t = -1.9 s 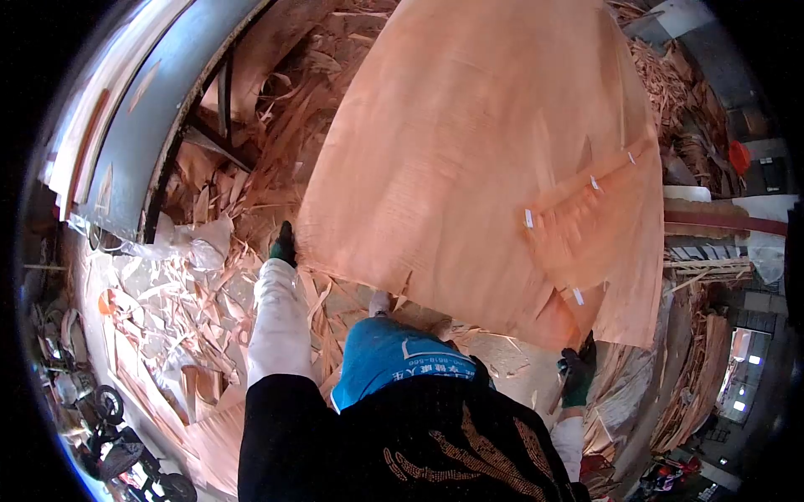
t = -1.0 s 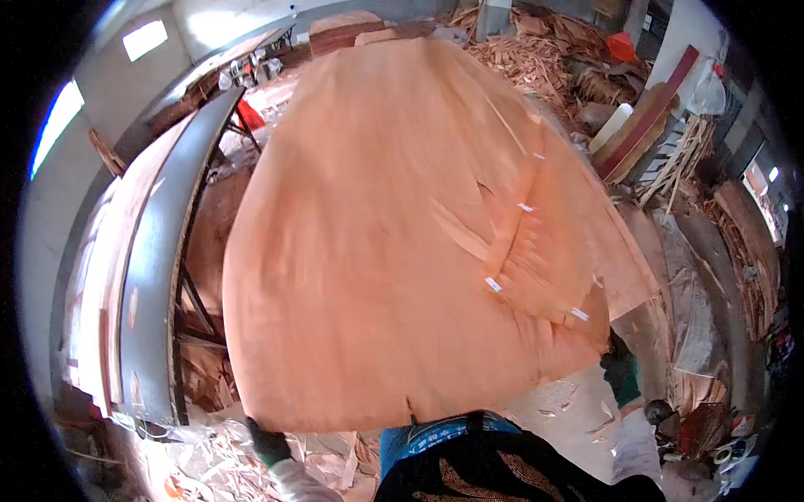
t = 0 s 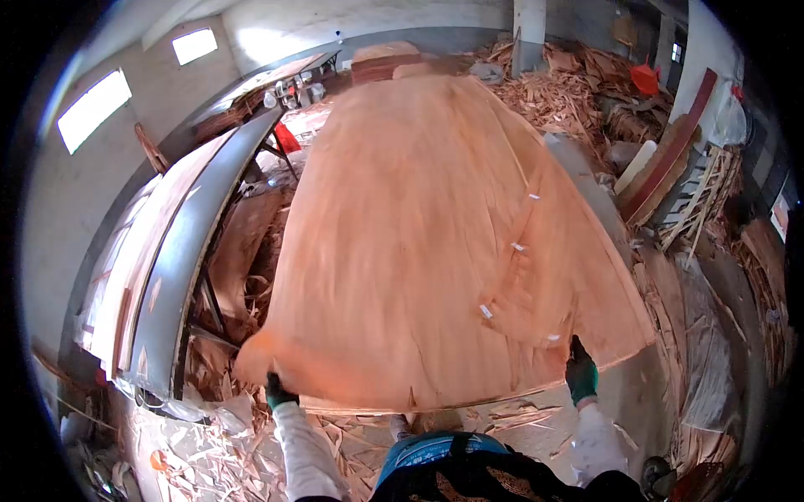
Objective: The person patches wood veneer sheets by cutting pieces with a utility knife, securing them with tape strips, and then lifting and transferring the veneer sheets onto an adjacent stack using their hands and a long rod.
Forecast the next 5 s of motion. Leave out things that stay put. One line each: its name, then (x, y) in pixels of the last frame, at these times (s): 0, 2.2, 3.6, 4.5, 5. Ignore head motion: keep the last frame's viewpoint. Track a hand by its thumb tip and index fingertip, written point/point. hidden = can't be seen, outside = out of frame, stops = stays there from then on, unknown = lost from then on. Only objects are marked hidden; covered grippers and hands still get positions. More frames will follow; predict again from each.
large taped wood veneer sheet: (433, 232) (413, 246) (557, 245) (452, 234) (433, 236)
long bamboo rod: hidden hidden (618, 326) (549, 282) (557, 327)
left hand: (268, 373)/(275, 363) (294, 388)/(293, 393) (277, 147)/(269, 130) (311, 373)/(307, 373) (298, 382)/(302, 380)
right hand: (575, 361)/(576, 338) (608, 344)/(609, 326) (626, 360)/(613, 363) (538, 365)/(539, 359) (542, 366)/(548, 362)

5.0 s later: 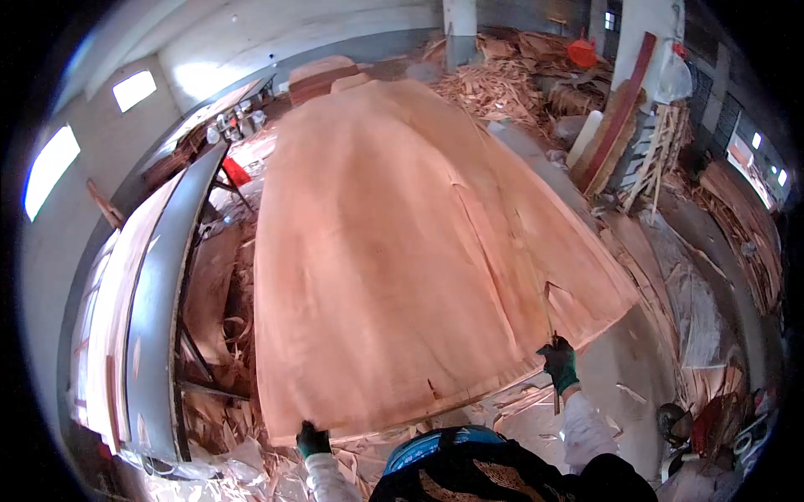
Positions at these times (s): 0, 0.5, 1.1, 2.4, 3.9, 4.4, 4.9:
large taped wood veneer sheet: (408, 245) (393, 250) (422, 303) (415, 266) (394, 248) (401, 240) (379, 234)
long bamboo rod: (546, 307) (519, 262) (557, 311) (440, 254) (418, 227) (412, 235) (417, 248)
left hand: (305, 418)/(308, 415) (300, 418)/(301, 416) (295, 424)/(296, 420) (228, 315)/(230, 303) (275, 401)/(276, 398) (228, 260)/(223, 258) (234, 316)/(224, 302)
right hand: (540, 347)/(545, 342) (533, 347)/(536, 343) (564, 340)/(569, 330) (491, 364)/(483, 364) (468, 370)/(473, 372) (446, 364)/(450, 363) (451, 368)/(456, 365)

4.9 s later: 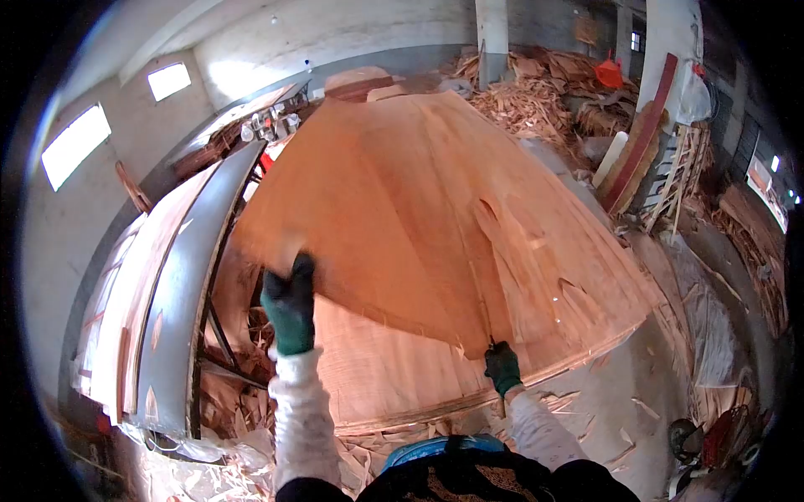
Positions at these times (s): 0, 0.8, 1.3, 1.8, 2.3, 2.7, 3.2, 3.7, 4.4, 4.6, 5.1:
large taped wood veneer sheet: (440, 213) (433, 249) (425, 252) (423, 247) (413, 243) (414, 252) (419, 271) (435, 301) (471, 272) (469, 272) (464, 267)
long bamboo rod: (462, 238) (473, 229) (473, 231) (472, 236) (467, 227) (470, 226) (481, 247) (498, 275) (480, 262) (487, 264) (487, 264)
dark utility knife: hidden hidden hidden hidden hidden hidden hidden hidden (518, 382) (540, 382) (604, 355)
left hand: (306, 264)/(296, 251) (315, 408)/(308, 404) (298, 406)/(300, 400) (304, 406)/(299, 402) (303, 397)/(300, 397) (307, 400)/(307, 403) (306, 403)/(308, 404) (306, 405)/(312, 407) (300, 405)/(307, 404) (299, 406)/(305, 406) (303, 409)/(302, 400)
right hand: (486, 353)/(492, 351) (516, 380)/(520, 382) (514, 381)/(520, 381) (510, 379)/(515, 379) (508, 366)/(509, 371) (510, 368)/(515, 370) (509, 367)/(514, 370) (514, 363)/(516, 364) (516, 373)/(520, 367) (539, 386)/(544, 378) (607, 336)/(605, 328)

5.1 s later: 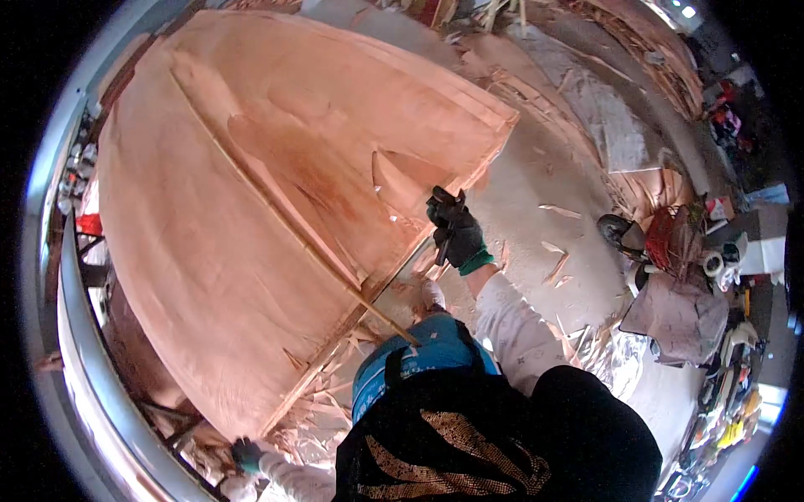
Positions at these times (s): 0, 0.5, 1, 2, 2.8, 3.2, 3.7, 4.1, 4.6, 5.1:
long bamboo rod: (264, 201) (264, 201) (264, 201) (264, 201) (264, 201) (248, 180) (263, 149) (263, 142) (165, 209) (128, 411)
dark utility knife: (447, 236) (458, 224) (451, 230) (416, 244) hidden hidden hidden hidden hidden hidden
left hand: (235, 440)/(229, 432) (308, 282)/(296, 265) (371, 212)/(378, 192) (410, 176)/(397, 149) (383, 181)/(368, 163) (303, 342)/(295, 336) (316, 418)/(310, 412) (303, 433)/(296, 426) (274, 432)/(267, 425) (199, 467)/(199, 457)
right hand: (440, 210)/(435, 196) (448, 194)/(431, 191) (433, 213)/(420, 207) (424, 221)/(412, 217) (448, 247)/(435, 244) (397, 329)/(388, 325) (400, 285)/(404, 283) (398, 289)/(401, 281) (272, 333)/(264, 324) (225, 478)/(223, 476)

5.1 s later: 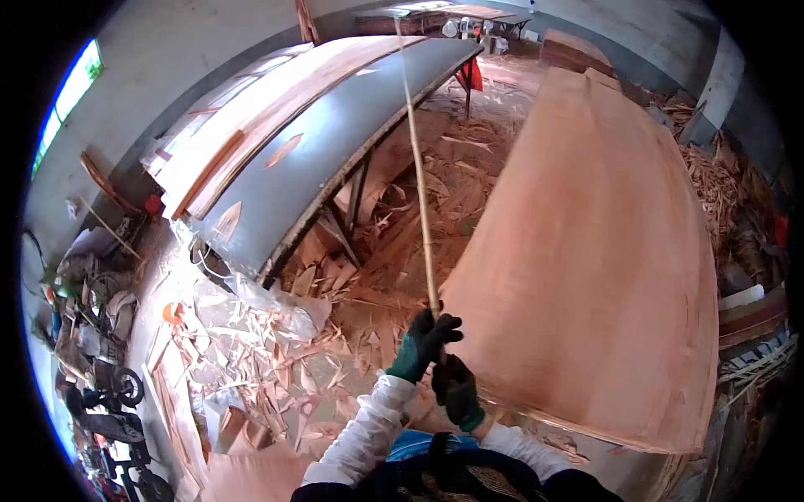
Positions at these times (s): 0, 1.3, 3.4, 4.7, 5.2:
large taped wood veneer sheet: (597, 251) (597, 251) (597, 251) (565, 50) (577, 50)
long bamboo rod: (417, 163) (307, 148) hidden hidden hidden
dark utility knife: hidden hidden (543, 67) hidden (560, 49)
left hand: (442, 319)/(441, 311) (246, 211)/(224, 218) (469, 61)/(467, 65) (526, 47)/(528, 50) (536, 60)/(538, 63)
right hand: (442, 364)/(439, 358) (422, 176)/(421, 177) (539, 65)/(544, 69) (547, 55)/(549, 58) (557, 49)/(561, 50)

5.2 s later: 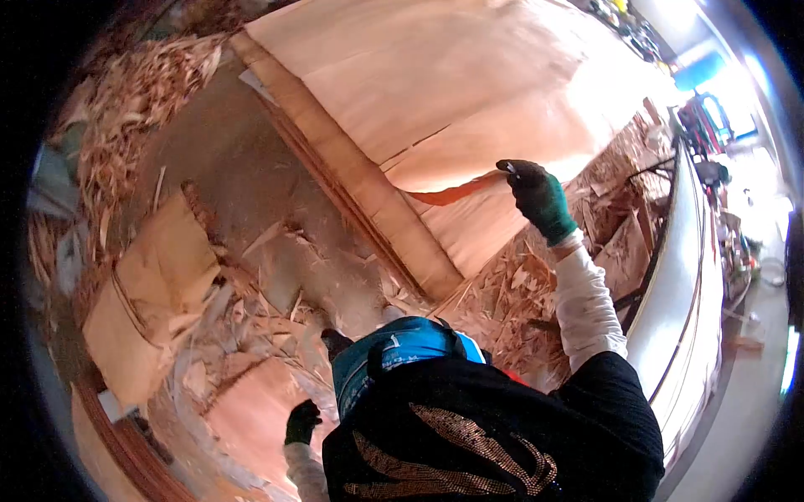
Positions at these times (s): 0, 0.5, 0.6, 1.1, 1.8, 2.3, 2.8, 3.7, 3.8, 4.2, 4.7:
large taped wood veneer sheet: (484, 82) (439, 52) (439, 48) (453, 56) (442, 25) outside outside (470, 39) (475, 33) (459, 23) (457, 25)
dark utility knife: (511, 169) (518, 146) (520, 138) (529, 108) hidden hidden hidden hidden hidden hidden hidden
left hand: (312, 410)/(312, 399) (282, 235)/(287, 225) (327, 206)/(333, 191) (404, 214)/(411, 189) (323, 71)/(346, 79) (358, 59)/(362, 43) (455, 32)/outside (432, 128)/(438, 120) (427, 92)/(442, 103) (436, 75)/(459, 88) (426, 85)/(436, 87)
right hand: (516, 184)/(505, 167) (528, 174)/(523, 163) (522, 156)/(512, 137) (535, 119)/(520, 87) (595, 128)/(595, 110) (617, 47)/(618, 53) (633, 26)/(632, 32) (611, 162)/(610, 148) (617, 147)/(616, 134) (629, 99)/(626, 96) (630, 129)/(632, 126)

